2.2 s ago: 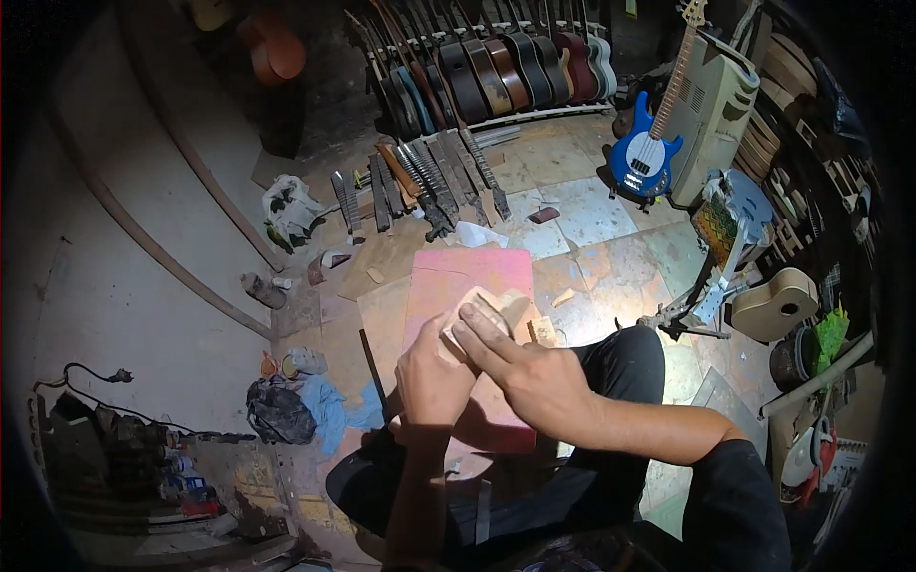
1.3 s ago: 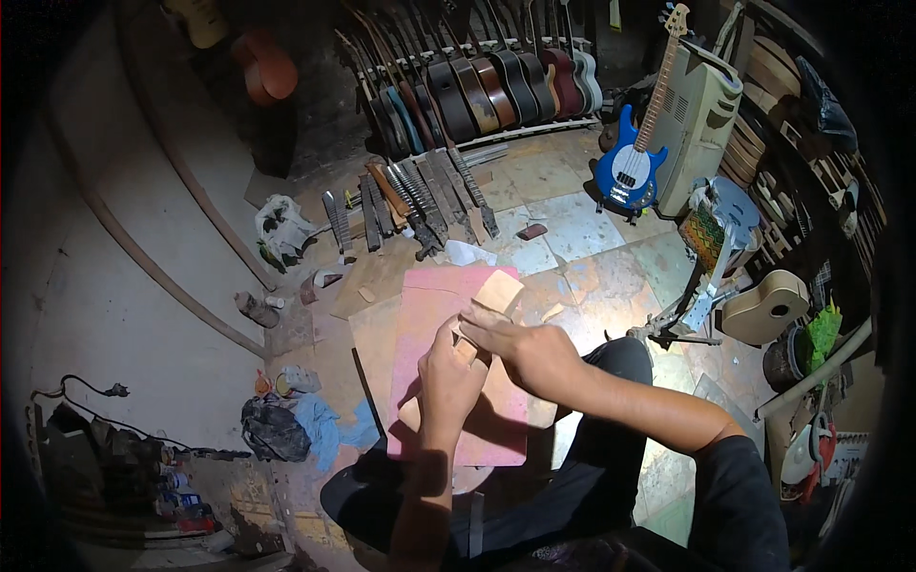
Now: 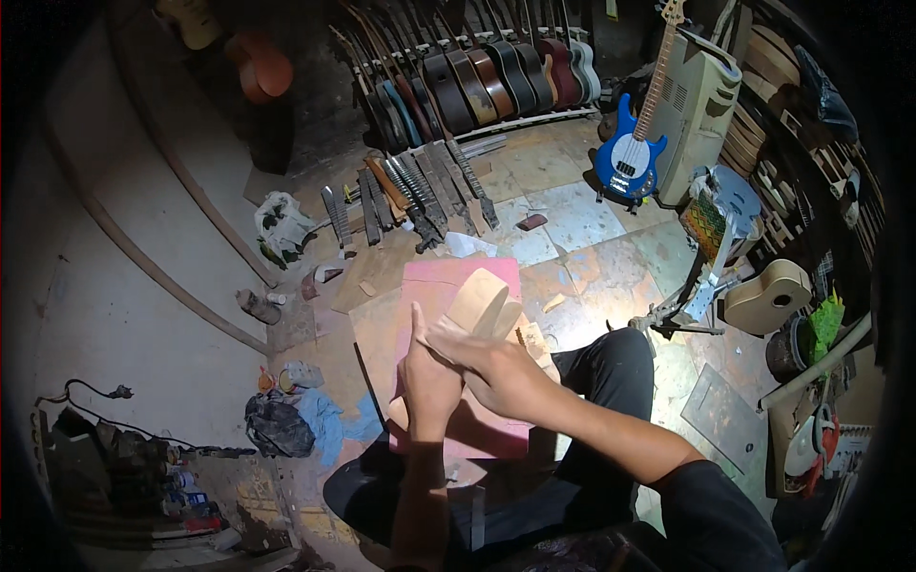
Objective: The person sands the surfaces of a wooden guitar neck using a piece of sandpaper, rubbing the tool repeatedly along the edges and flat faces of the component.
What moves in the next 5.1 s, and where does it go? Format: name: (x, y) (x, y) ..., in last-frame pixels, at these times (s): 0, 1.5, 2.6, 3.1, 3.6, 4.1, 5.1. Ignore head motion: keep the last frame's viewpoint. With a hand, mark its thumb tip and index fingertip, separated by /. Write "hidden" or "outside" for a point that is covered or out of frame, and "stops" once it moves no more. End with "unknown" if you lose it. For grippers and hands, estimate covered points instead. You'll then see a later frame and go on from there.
unfinished wooden guitar body: (475, 317) (452, 366) (442, 362) (446, 362) (457, 354) (451, 360) (432, 376)
piece of sandpaper: (441, 337) (437, 368) (439, 335) (436, 344) (441, 365) (427, 373) (409, 389)
left hand: (460, 347)/(421, 310) (435, 406)/(404, 382) (440, 382)/(414, 362) (443, 377)/(419, 361) (444, 374)/(422, 359) (442, 396)/(413, 374) (409, 417)/(370, 404)
right hand: (470, 369)/(432, 337) (467, 410)/(431, 369) (465, 372)/(431, 326) (461, 401)/(430, 348) (466, 417)/(435, 367) (459, 417)/(421, 374) (439, 418)/(400, 388)

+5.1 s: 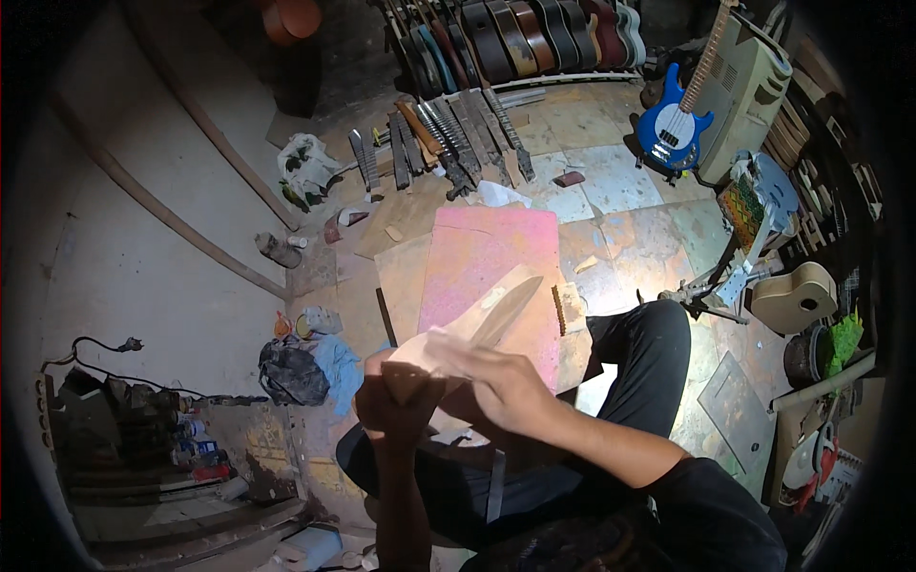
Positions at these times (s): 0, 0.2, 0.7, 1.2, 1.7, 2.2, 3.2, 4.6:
unfinished wooden guitar body: (469, 332) (466, 332) (471, 328) (474, 331) (472, 332) (485, 325) (505, 326) (490, 381)
piece of sandpaper: (444, 345) (446, 351) (476, 333) (481, 321) (483, 328) (468, 340) (474, 339) (517, 424)
left hand: (440, 376)/(397, 359) (449, 381)/(402, 365) (466, 371)/(423, 366) (464, 377)/(427, 371) (474, 377)/(430, 364) (463, 375)/(429, 371) (475, 375)/(455, 364) (545, 431)/(487, 365)
right hand: (474, 380)/(435, 343) (482, 392)/(437, 354) (501, 378)/(468, 327) (505, 368)/(471, 313) (508, 364)/(476, 313) (497, 398)/(467, 347) (514, 387)/(467, 344) (589, 441)/(517, 433)

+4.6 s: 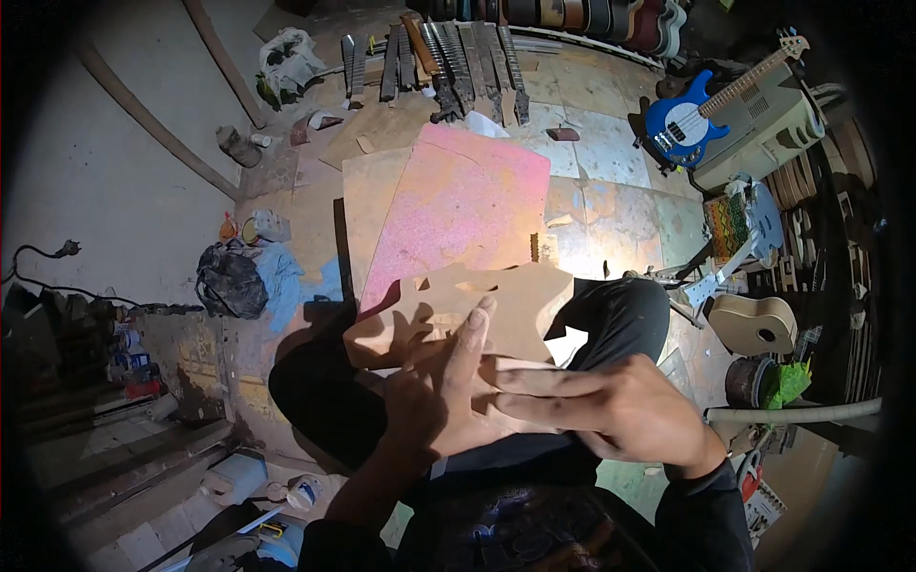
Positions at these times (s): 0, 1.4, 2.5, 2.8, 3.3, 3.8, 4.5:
unfinished wooden guitar body: (472, 326) (473, 333) (468, 320) (463, 312) (469, 297) (473, 287) (445, 266)
piece of sandpaper: (501, 386) (511, 385) (553, 261) (551, 246) (493, 285) (546, 228) (559, 217)
left hand: (521, 395)/(477, 306) (489, 369)/(441, 290) (442, 383)/(459, 369) (432, 376)/(442, 356) (446, 385)/(419, 342) (439, 364)/(417, 324) (432, 305)/(380, 261)
right hand: (577, 420)/(504, 399) (575, 410)/(509, 397) (564, 298)/(553, 259) (554, 292)/(543, 255) (510, 323)/(488, 280) (551, 260)/(543, 222) (565, 253)/(559, 205)

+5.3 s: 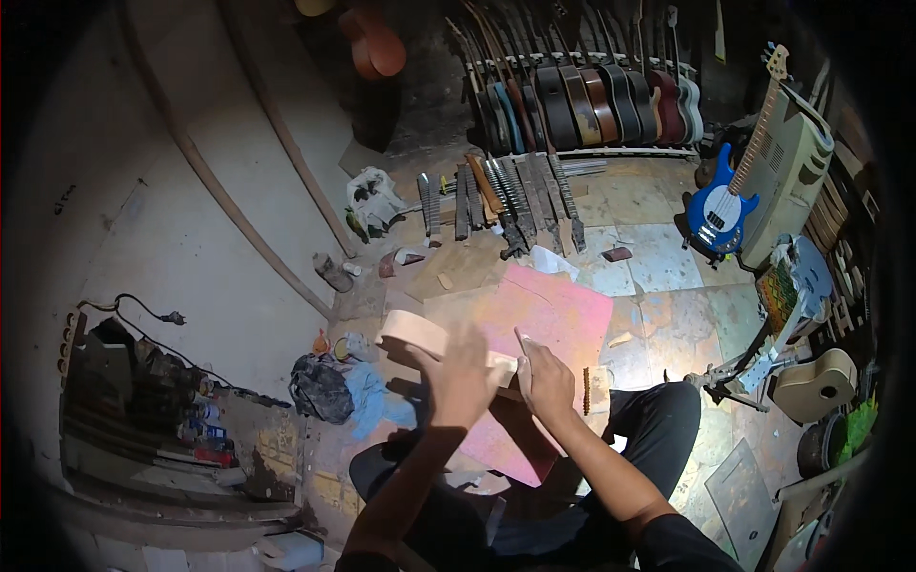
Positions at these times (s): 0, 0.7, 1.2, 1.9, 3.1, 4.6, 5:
unfinished wooden guitar body: (447, 349) (478, 372) (488, 380) (492, 368) (497, 371) (498, 365) (504, 371)
piece of sandpaper: (521, 340) (547, 353) (545, 423) (496, 327) (505, 323) (498, 349) (552, 351)
left hand: (492, 363)/(479, 337) (425, 356)/(414, 330) (486, 398)/(449, 355) (487, 382)/(459, 344) (503, 387)/(469, 343) (498, 380)/(463, 335) (458, 352)/(448, 325)
right hand: (523, 362)/(526, 342) (549, 372)/(549, 348) (544, 444)/(551, 424) (506, 376)/(493, 333) (514, 376)/(493, 329) (508, 384)/(490, 338) (566, 378)/(557, 340)

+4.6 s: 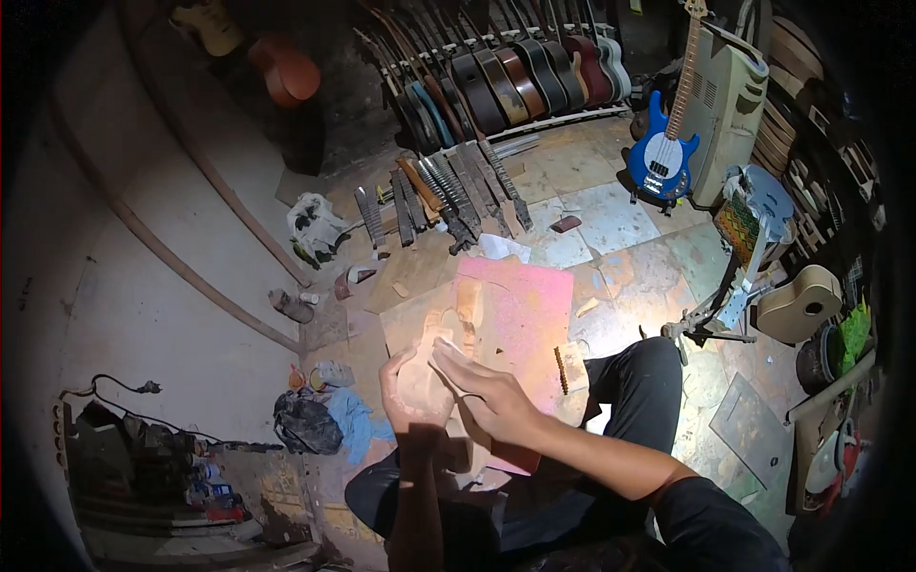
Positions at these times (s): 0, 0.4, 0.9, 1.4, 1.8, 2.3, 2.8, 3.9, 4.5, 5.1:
unfinished wooden guitar body: (451, 369) (460, 373) (461, 368) (455, 360) (443, 349) (448, 356) (456, 369) (460, 368) (464, 374) (485, 326)
piece of sandpaper: (445, 355) (508, 341) (520, 366) (423, 363) (422, 325) (448, 363) (503, 420) (495, 332) (456, 301) (473, 246)
left hand: (455, 384)/(409, 347) (410, 365)/(393, 341) (411, 336)/(409, 325) (403, 348)/(410, 341) (394, 336)/(403, 327) (393, 318)/(405, 311) (406, 301)/(402, 294) (481, 334)/(428, 278) (484, 324)/(432, 275) (493, 397)/(468, 373)
right hand: (465, 386)/(433, 346) (529, 364)/(509, 329) (537, 389)/(520, 361) (447, 410)/(415, 371) (440, 380)/(413, 337) (463, 397)/(437, 365) (525, 437)/(502, 416) (520, 371)/(492, 336) (483, 341)/(447, 309) (503, 269)/(464, 243)

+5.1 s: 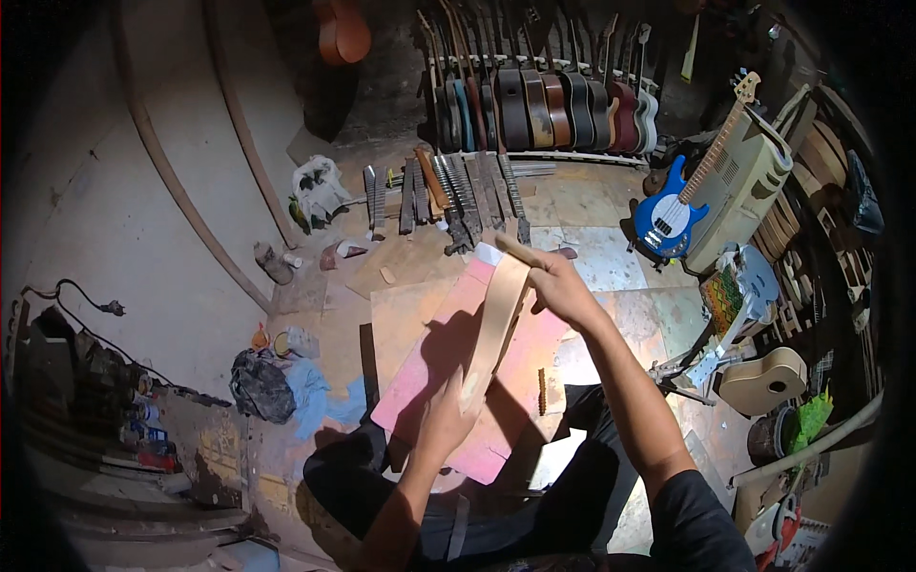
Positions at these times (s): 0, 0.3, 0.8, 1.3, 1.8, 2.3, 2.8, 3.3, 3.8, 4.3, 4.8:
unfinished wooden guitar body: (495, 326) (492, 342) (478, 356) (480, 355) (490, 353) (488, 363) (485, 362) (495, 366) (510, 368) (506, 370) (519, 361)
piece of sandpaper: (508, 246) (517, 238) (548, 298) (525, 317) (524, 323) (502, 347) (505, 342) (508, 340) (527, 340) (516, 359) (523, 340)
left hand: (482, 397)/(460, 369) (473, 423)/(445, 400) (435, 406)/(419, 378) (461, 377)/(435, 339) (487, 383)/(464, 362) (493, 374)/(467, 353) (488, 385)/(463, 365) (497, 388)/(474, 366) (512, 388)/(490, 367) (509, 391)/(485, 372) (510, 370)/(502, 324)
right hand: (531, 275)/(499, 240) (538, 273)/(510, 237) (547, 305)/(532, 289) (536, 349)/(521, 314) (536, 344)/(518, 317) (517, 378)/(493, 341) (519, 387)/(492, 351) (521, 371)/(501, 334) (541, 381)/(517, 344) (535, 386)/(511, 349) (542, 355)/(525, 331)

